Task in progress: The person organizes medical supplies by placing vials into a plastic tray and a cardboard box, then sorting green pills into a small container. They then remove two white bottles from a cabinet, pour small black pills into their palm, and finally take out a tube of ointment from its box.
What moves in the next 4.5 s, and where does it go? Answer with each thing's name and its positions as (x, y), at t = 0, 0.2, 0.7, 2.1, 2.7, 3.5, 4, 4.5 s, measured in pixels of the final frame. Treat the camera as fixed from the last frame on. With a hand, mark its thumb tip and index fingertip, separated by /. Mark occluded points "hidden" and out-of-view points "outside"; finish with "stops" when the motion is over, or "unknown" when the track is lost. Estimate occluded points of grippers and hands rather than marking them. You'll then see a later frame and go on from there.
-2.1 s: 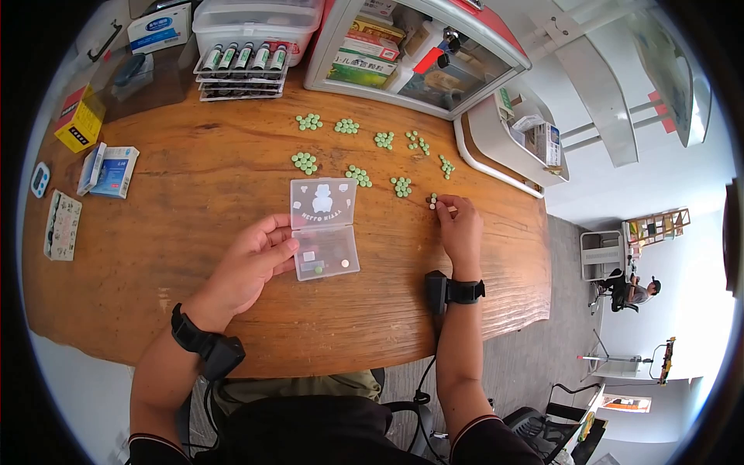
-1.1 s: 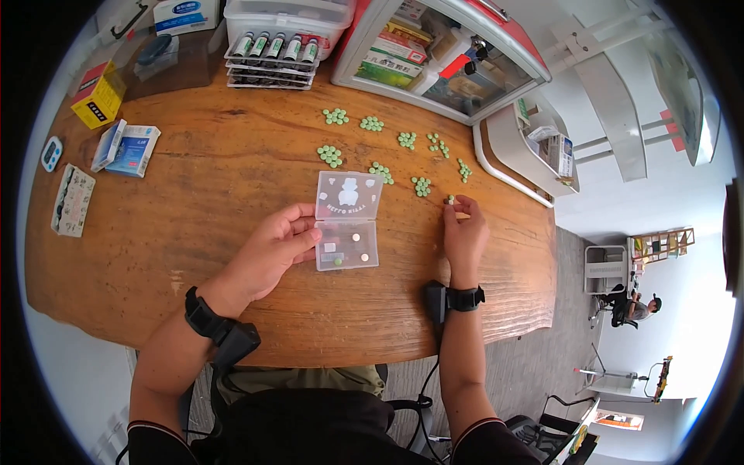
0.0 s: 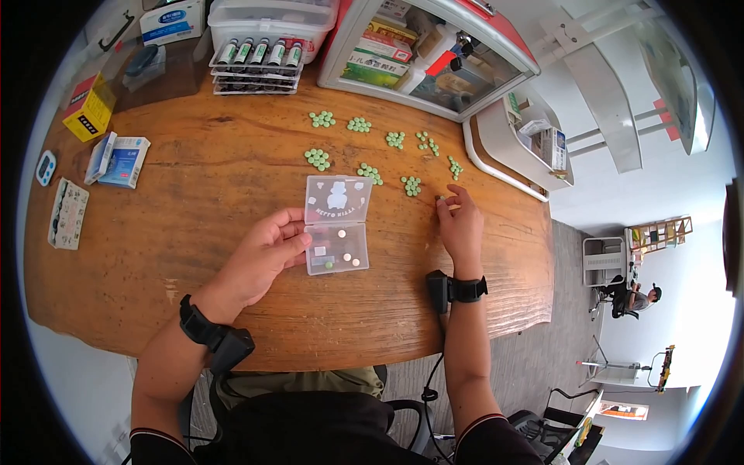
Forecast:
round white pill: (401, 219) (380, 229) (317, 259) (319, 259) (319, 261) stops
round dark brown pill: (437, 198) (437, 198) (437, 198) hidden (325, 253) stops
round green pill: (441, 196) (441, 196) (441, 198) (341, 265) (341, 265) (339, 266) hidden hidden
right hand: (440, 203)/(447, 191) (409, 222)/(417, 203) (445, 205)/(450, 194) (437, 197)/(438, 197) (423, 197)/(417, 187) (426, 190)/(424, 182) (394, 213)/(395, 204) (415, 192)/(422, 189)

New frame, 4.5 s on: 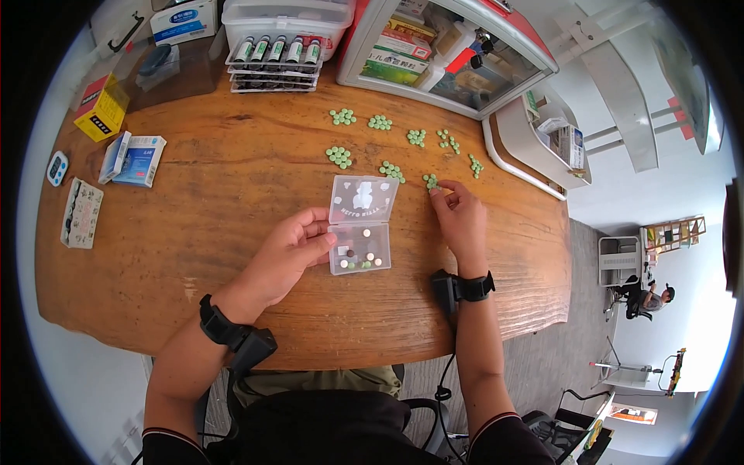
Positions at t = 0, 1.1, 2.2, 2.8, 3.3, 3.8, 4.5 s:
right hand: (437, 190)/(443, 187) (431, 204)/(434, 196) (426, 191)/(435, 187) (429, 193)/(435, 194) (373, 246)/(378, 238) (440, 188)/(445, 186) (423, 219)/(425, 213)

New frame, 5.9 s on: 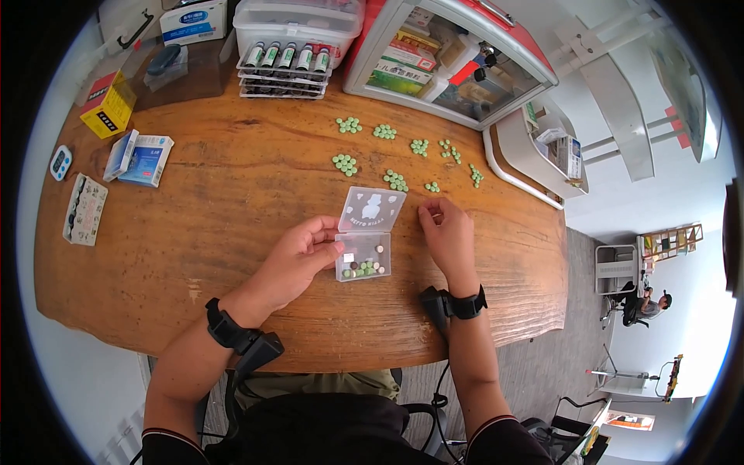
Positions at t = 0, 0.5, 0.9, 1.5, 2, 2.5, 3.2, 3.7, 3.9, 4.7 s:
right hand: (421, 209)/(425, 210) (421, 205)/(420, 198) (441, 194)/(439, 178) (438, 203)/(442, 201) (435, 210)/(439, 209) (435, 211)/(437, 210) (422, 233)/(422, 225) (412, 244)/(412, 218) (408, 248)/(407, 224) (413, 238)/(414, 226)

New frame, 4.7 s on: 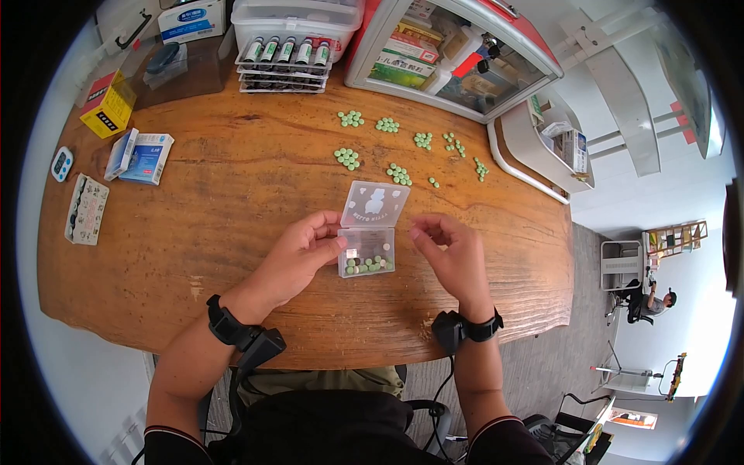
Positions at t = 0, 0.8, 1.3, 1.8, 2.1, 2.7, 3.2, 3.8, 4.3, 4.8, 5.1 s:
round green pill: hidden hidden hidden (425, 223) (419, 226) (438, 237) (415, 246) hidden hidden hidden hidden
right hand: (416, 233)/(418, 221) (432, 185)/(435, 181) (427, 212)/(426, 207) (427, 219)/(421, 216) (424, 220)/(420, 218) (447, 229)/(443, 224) (425, 243)/(423, 230) (538, 221)/(517, 223) (408, 190)/(413, 180) (422, 202)/(423, 200) (420, 193)/(422, 191)

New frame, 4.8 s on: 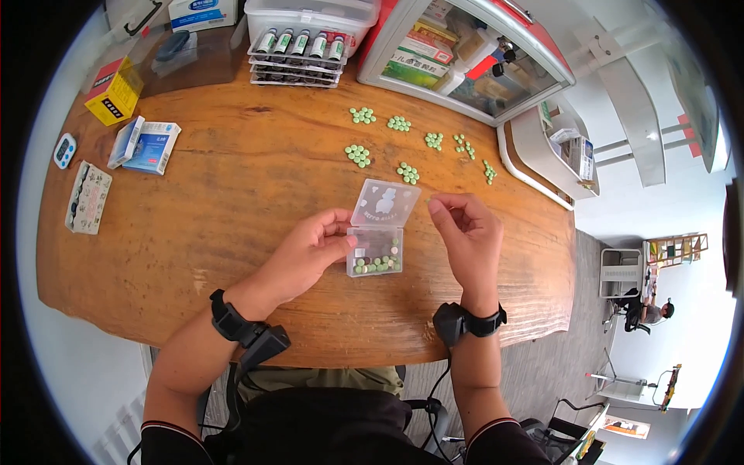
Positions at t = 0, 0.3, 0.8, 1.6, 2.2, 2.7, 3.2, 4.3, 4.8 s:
clear plastic pill box with hinged lid: (377, 227) (377, 227) (376, 228) (376, 224) (354, 202) stops
round white pill: (394, 250) (394, 250) (395, 251) (396, 245) (379, 223) hidden hidden hidden hidden
left hand: (356, 238)/(366, 223) (356, 238)/(366, 221) (357, 239)/(366, 222) (354, 235)/(363, 218) (330, 211)/(340, 196) stops
right hand: (434, 203)/(434, 201) (431, 193)/(432, 192) (419, 191)/(422, 179) (426, 217)/(425, 205) (414, 189)/(419, 185) (410, 190)/(411, 183) (409, 184)/(420, 180) (419, 199)/(424, 198) (423, 200)/(428, 198)

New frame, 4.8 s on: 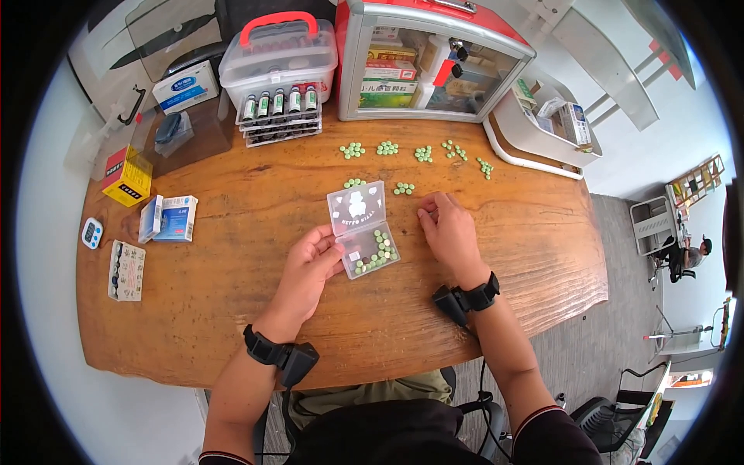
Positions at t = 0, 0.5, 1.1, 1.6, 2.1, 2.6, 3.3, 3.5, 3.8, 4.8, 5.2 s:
right hand: (423, 212)/(427, 209) (408, 228)/(408, 221) (412, 195)/(415, 187) (424, 210)/(426, 204) (399, 225)/(401, 219) (403, 223)/(402, 211) (409, 196)/(407, 187) (415, 193)/(412, 187) (404, 208)/(400, 203) (398, 195)/(398, 185) (402, 195)/(403, 190)

